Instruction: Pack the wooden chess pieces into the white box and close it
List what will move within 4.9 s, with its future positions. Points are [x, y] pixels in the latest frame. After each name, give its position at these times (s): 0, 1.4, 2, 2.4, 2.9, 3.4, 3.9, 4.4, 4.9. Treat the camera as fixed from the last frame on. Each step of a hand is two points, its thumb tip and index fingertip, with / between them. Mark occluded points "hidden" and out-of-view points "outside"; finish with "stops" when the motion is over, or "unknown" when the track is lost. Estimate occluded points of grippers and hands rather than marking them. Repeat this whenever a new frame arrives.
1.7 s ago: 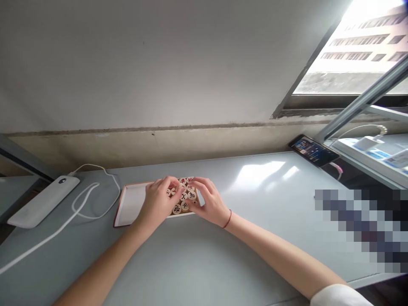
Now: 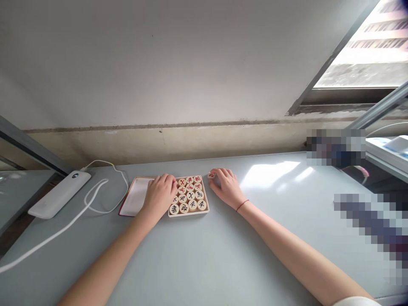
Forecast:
red-marked wooden chess piece: [182, 181] [182, 181] [182, 181] [182, 181] [182, 181] [182, 181] [182, 181] [184, 181] [225, 167]
left hand: [173, 183]/[175, 186] [171, 185]/[172, 182] [171, 184]/[171, 182] [170, 185]/[171, 182] [170, 182]/[172, 183] [177, 183]/[175, 185] [177, 184]/[178, 189] [186, 183]/[186, 181] [183, 183]/[183, 178]
right hand: [213, 180]/[210, 174] [213, 178]/[210, 175] [214, 175]/[211, 171] [212, 175]/[211, 170] [209, 178]/[207, 172] [212, 174]/[209, 169] [203, 182]/[202, 176] [198, 190]/[197, 181] [225, 168]/[223, 168]

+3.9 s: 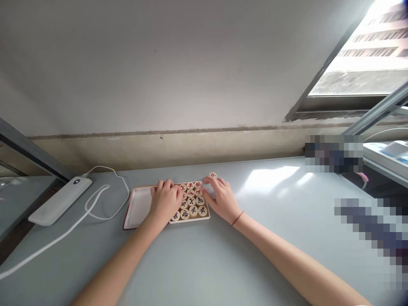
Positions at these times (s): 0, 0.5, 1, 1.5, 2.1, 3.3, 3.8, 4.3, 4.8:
red-marked wooden chess piece: [183, 188] [185, 186] [225, 173] [221, 175] hidden hidden hidden hidden hidden
red-marked wooden chess piece: hidden hidden [185, 186] [198, 197] [221, 175] stops
red-marked wooden chess piece: [191, 185] [191, 185] [191, 185] [191, 185] [191, 185] [191, 185] [199, 186] [227, 177] [228, 176]
red-marked wooden chess piece: hidden hidden hidden hidden hidden hidden hidden [192, 184] [202, 194]
left hand: [178, 190]/[178, 195] [187, 188]/[187, 186] [184, 189]/[184, 184] [197, 202]/[199, 195] [191, 200]/[196, 193] [190, 186]/[187, 191] [201, 188]/[201, 189] [193, 188]/[194, 179] [200, 198]/[206, 190]
right hand: [204, 188]/[202, 181] [199, 196]/[198, 186] [225, 173]/[224, 174] [195, 204]/[197, 199] [221, 179]/[221, 176] [201, 192]/[201, 186] [205, 194]/[201, 189] [226, 177]/[227, 178] [205, 198]/[203, 194]

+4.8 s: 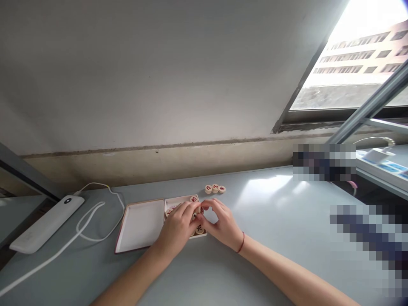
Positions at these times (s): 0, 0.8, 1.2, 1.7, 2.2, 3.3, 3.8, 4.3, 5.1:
red-marked wooden chess piece: [198, 209] [223, 186] stops
red-marked wooden chess piece: [194, 199] [194, 199] [194, 199] [200, 199] [229, 188] hidden hidden hidden hidden
red-marked wooden chess piece: hidden hidden hidden hidden [186, 196] [229, 186] stops
left hand: [196, 213]/[202, 205] [187, 203]/[188, 200] [193, 201]/[192, 204] [199, 200]/[198, 201] [186, 199]/[187, 192] [166, 203]/[167, 202] [165, 203]/[170, 201] [164, 204]/[169, 201] [173, 215]/[174, 216]
right hand: [202, 213]/[200, 208] [222, 189]/[222, 186] [204, 205]/[198, 202] [203, 203]/[199, 196] [228, 187]/[230, 189] [229, 188]/[230, 188] [230, 190]/[228, 187] [229, 188]/[227, 186] [196, 221]/[197, 201]

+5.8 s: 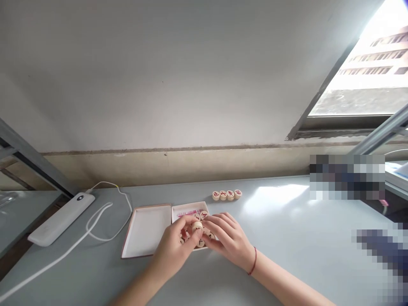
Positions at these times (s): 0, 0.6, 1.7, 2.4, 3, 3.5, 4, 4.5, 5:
red-marked wooden chess piece: [197, 227] [218, 208] hidden hidden hidden hidden hidden hidden hidden
red-marked wooden chess piece: hidden [196, 224] [220, 203] stops
red-marked wooden chess piece: [186, 218] [186, 218] [186, 218] [188, 221] [219, 212] [228, 211] hidden hidden hidden
red-marked wooden chess piece: hidden hidden hidden hidden [196, 218] [197, 223] [229, 205] [230, 205] [228, 202]
left hand: [201, 228]/[201, 227] [197, 229]/[198, 219] [175, 212]/[176, 208] [187, 219]/[188, 222] [196, 220]/[196, 217] [198, 228]/[201, 215] [189, 217]/[188, 207] [170, 213]/[171, 199] [171, 208]/[172, 198]
right hand: [204, 234]/[200, 225] [212, 221]/[211, 215] [221, 207]/[218, 203] [199, 235]/[202, 213] [221, 218]/[217, 209] [224, 215]/[222, 211] [232, 212]/[228, 206] [233, 210]/[229, 205] [231, 207]/[228, 199]

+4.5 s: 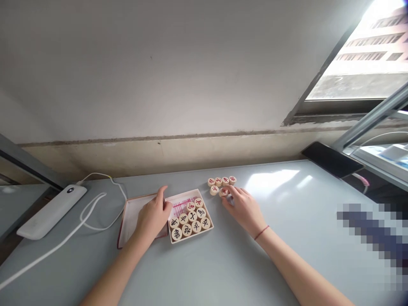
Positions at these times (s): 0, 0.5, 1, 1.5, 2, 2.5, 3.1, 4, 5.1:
red-marked wooden chess piece: [191, 206] [191, 206] [190, 204] [200, 211] [233, 192] [233, 193] hidden hidden hidden
red-marked wooden chess piece: hidden hidden hidden hidden [185, 202] [204, 217] [234, 191] [229, 187] [229, 187]
red-marked wooden chess piece: [199, 202] [199, 202] [199, 202] [199, 202] [199, 202] [199, 202] [199, 202] [199, 202] [211, 205]
left hand: [164, 202]/[165, 188] [166, 197]/[166, 186] [189, 205]/[188, 207] [199, 210]/[199, 209] [187, 205]/[188, 199] [203, 224]/[209, 213] [165, 201]/[166, 194] [189, 201]/[189, 202] [212, 206]/[213, 206]
right hand: [226, 195]/[223, 191] [225, 193]/[222, 186] [190, 235]/[192, 203] [202, 218]/[200, 207] [236, 193]/[234, 194] [204, 222]/[203, 220] [236, 197]/[234, 195] [209, 210]/[209, 198] [213, 210]/[208, 199]

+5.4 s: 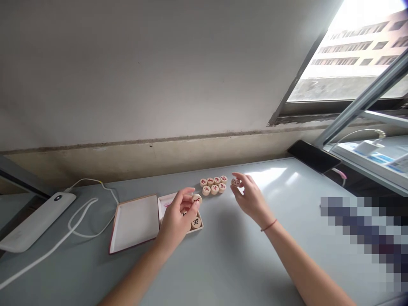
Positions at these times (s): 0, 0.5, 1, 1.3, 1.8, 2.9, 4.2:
red-marked wooden chess piece: [197, 200] [200, 205] [234, 184] [232, 188] [228, 186] [225, 186] [225, 186]
black-marked wooden chess piece: [165, 221] [165, 221] [165, 221] [165, 221] [165, 221] [165, 221] [209, 202]
left hand: [197, 202]/[196, 195] [200, 210]/[203, 202] [195, 205]/[197, 199] [162, 204]/[164, 199] [157, 208]/[159, 205] [167, 217]/[168, 218] [165, 222]/[167, 226]
right hand: [232, 185]/[230, 176] [220, 191]/[220, 193] [232, 186]/[231, 184] [233, 192]/[232, 189] [229, 191]/[229, 189] [192, 232]/[187, 210] [210, 204]/[211, 207]

